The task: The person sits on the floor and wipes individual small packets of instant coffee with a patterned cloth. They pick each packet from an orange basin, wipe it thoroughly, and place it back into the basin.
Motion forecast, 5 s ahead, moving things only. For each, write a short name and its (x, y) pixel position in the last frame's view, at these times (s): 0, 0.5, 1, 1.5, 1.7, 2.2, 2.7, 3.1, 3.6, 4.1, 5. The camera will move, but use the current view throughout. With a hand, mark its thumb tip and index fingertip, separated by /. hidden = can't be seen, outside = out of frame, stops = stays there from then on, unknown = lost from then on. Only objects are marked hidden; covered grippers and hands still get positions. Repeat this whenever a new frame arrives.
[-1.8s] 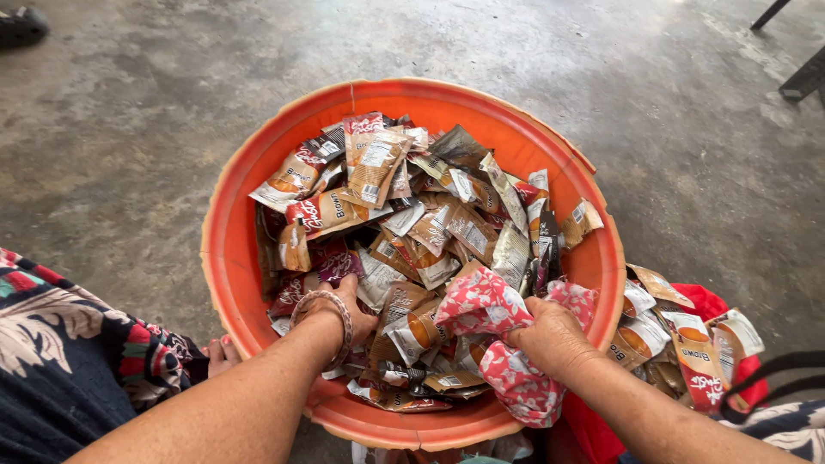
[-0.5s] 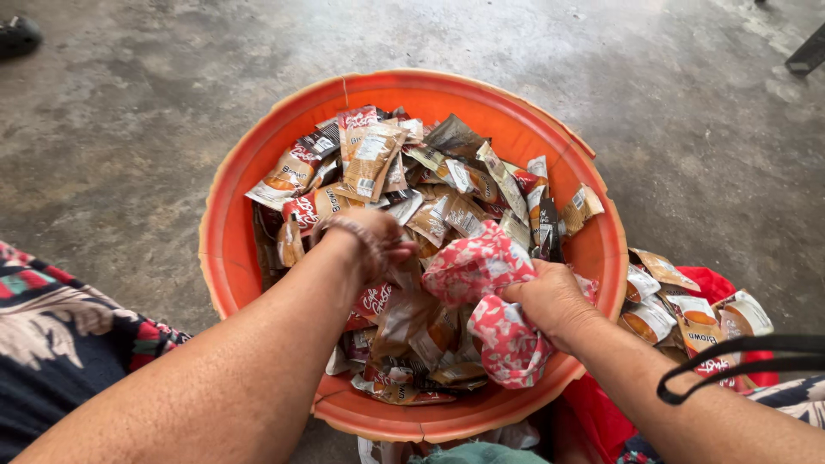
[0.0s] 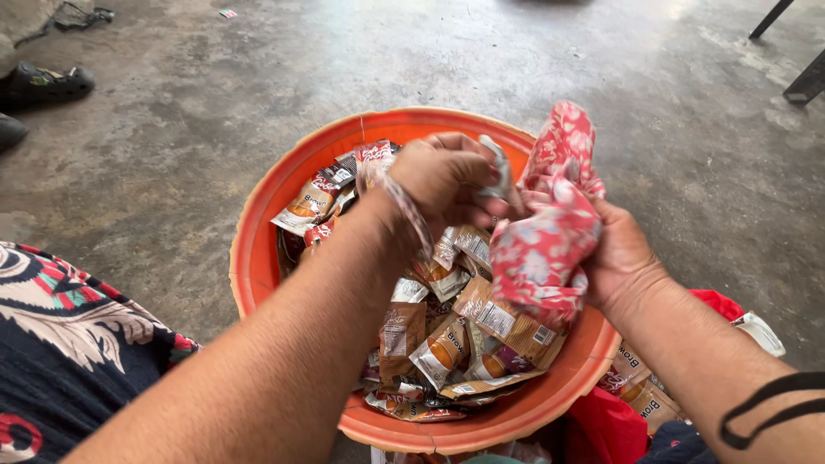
red and white floral cloth: (548, 226) (540, 157) (543, 202) (571, 185) (641, 126) (503, 195) (530, 162) (476, 225) (515, 191) (562, 166) (475, 217)
brown instant coffee packet: (498, 174) (491, 193) (509, 214) (501, 195) (486, 187) (473, 220) (491, 218) (440, 227) (478, 219) (499, 188) (455, 222)
left hand: (495, 169)/(492, 159) (467, 93)/(541, 132) (501, 139)/(545, 160) (464, 168)/(509, 159) (435, 143)/(496, 148) (453, 138)/(491, 148) (460, 126)/(522, 158) (428, 141)/(467, 146) (458, 130)/(505, 153) (451, 115)/(515, 124) (421, 132)/(486, 144)
right hand: (569, 189)/(538, 192) (541, 155)/(545, 145) (543, 182)/(551, 166) (587, 159)/(581, 150) (676, 108)/(674, 96) (494, 196)/(492, 187) (536, 166)/(544, 156) (490, 190)/(478, 174) (512, 177)/(527, 155) (583, 156)/(576, 153) (483, 222)/(467, 188)

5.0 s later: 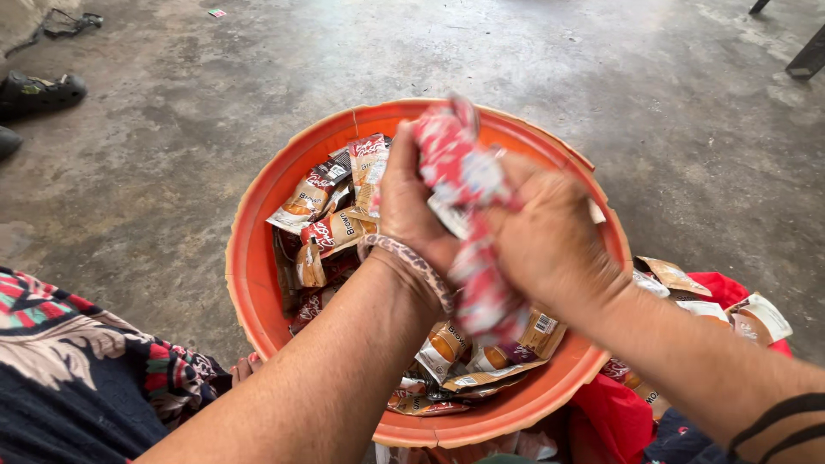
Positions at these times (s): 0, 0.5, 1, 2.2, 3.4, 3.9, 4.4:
red and white floral cloth: (467, 206) (506, 182) (579, 182) (549, 146) (527, 185) (514, 182) (494, 197)
brown instant coffee packet: (447, 213) (474, 210) (479, 205) (496, 220) (520, 251) (504, 270) (488, 288)
left hand: (410, 122)/(477, 132) (461, 138)/(492, 150) (482, 162)/(507, 150) (519, 136)/(531, 157) (494, 92)/(518, 136) (473, 62)/(522, 96) (499, 88)/(523, 122)
right hand: (476, 211)/(458, 177) (507, 171)/(502, 151) (580, 151)/(558, 155) (559, 141)/(550, 120) (508, 184)/(487, 162) (497, 190)/(485, 171) (502, 190)/(489, 166)

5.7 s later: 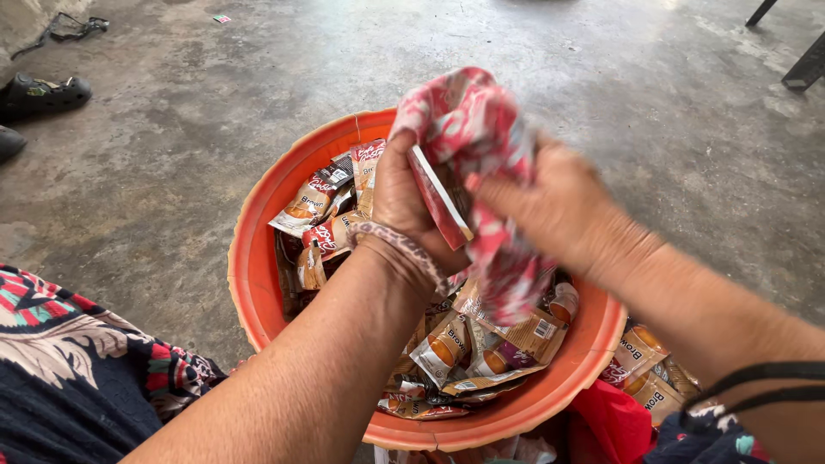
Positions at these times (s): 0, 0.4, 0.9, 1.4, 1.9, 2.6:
red and white floral cloth: (483, 174) (539, 174) (553, 129) (515, 152) (461, 157) (563, 112)
brown instant coffee packet: (442, 196) (475, 200) (438, 224) (464, 189) (458, 214) (458, 215)
left hand: (414, 107)/(487, 108) (448, 133)/(492, 124) (441, 157)/(503, 168) (444, 113)/(493, 116) (403, 109)/(474, 119) (412, 129)/(473, 154)
right hand: (476, 182)/(488, 130) (560, 140)/(544, 122) (587, 86)/(567, 70) (530, 146)/(532, 143) (478, 191)/(467, 156) (590, 76)/(577, 69)

